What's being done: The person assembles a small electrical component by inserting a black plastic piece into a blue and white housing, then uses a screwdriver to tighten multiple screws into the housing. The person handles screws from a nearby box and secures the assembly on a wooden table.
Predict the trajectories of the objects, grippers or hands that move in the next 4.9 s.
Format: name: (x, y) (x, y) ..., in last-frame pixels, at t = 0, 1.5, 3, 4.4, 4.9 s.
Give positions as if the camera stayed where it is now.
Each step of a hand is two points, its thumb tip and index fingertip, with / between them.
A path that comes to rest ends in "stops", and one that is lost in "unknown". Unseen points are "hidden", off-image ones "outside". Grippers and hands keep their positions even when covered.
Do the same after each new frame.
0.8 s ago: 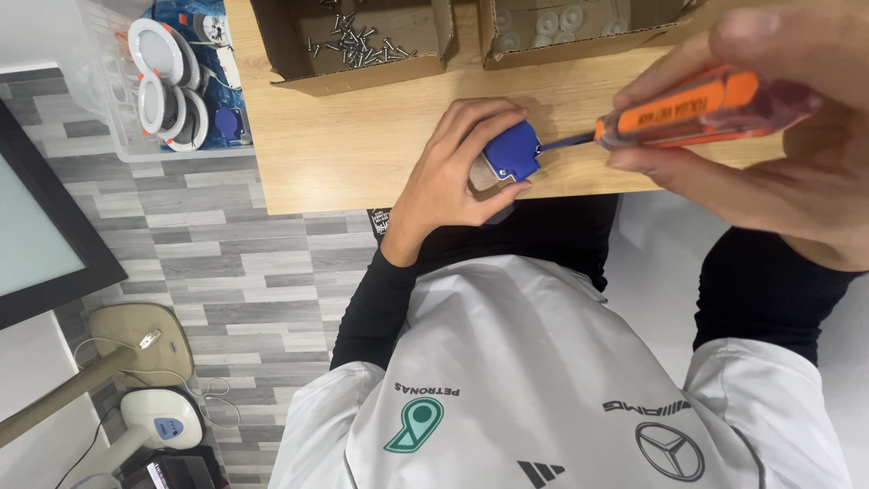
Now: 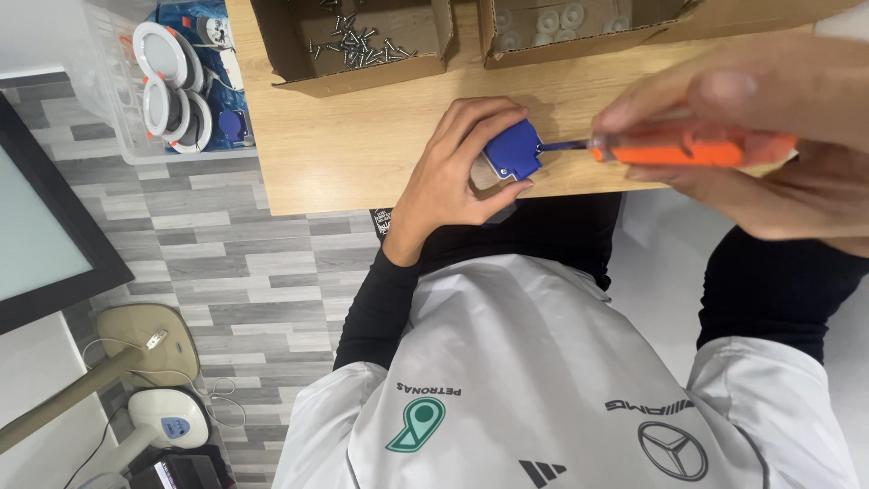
orange-handled screwdriver: (645, 144) (617, 133) (629, 141) (646, 190) (626, 140)
right hand: (646, 156)/(614, 126) (598, 163)/(650, 64) (560, 175)/(660, 93) (700, 151)/(630, 154) (584, 186)/(636, 121)

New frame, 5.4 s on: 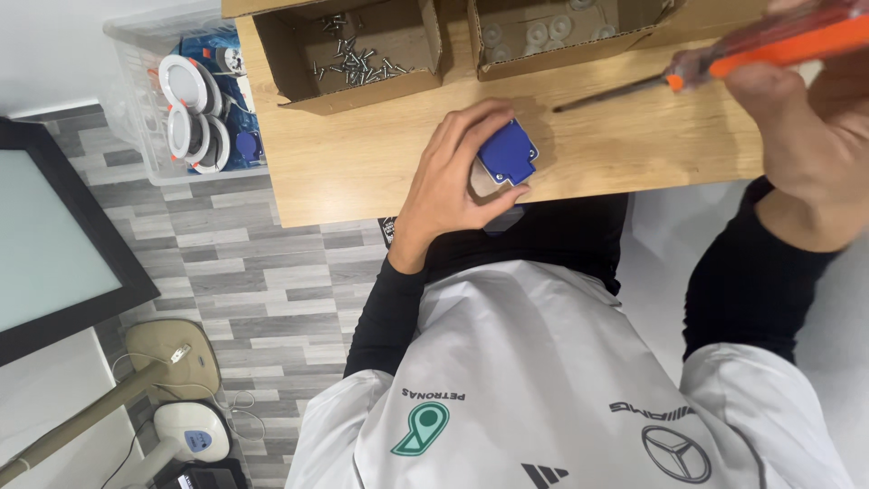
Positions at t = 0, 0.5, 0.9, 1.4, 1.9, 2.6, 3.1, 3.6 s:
blue and white electrical housing: (505, 155) (505, 159) (519, 166) (535, 169) (526, 181) (525, 185) (527, 182) (493, 185)
orange-handled screwdriver: (699, 71) (635, 96) (579, 108) stops
left hand: (532, 188)/(510, 112) (532, 191)/(507, 124) (529, 203)/(512, 138) (522, 194)/(536, 165) (535, 218)/(517, 139) (532, 230)/(508, 135) (531, 209)/(533, 165) (503, 223)/(485, 156)
right hand: (738, 56)/(722, 52) (668, 93)/(714, 63) (609, 125)/(632, 97) (574, 176)/(552, 124) (544, 214)/(549, 184) (545, 226)/(555, 164) (553, 208)/(558, 139) (543, 209)/(555, 167)

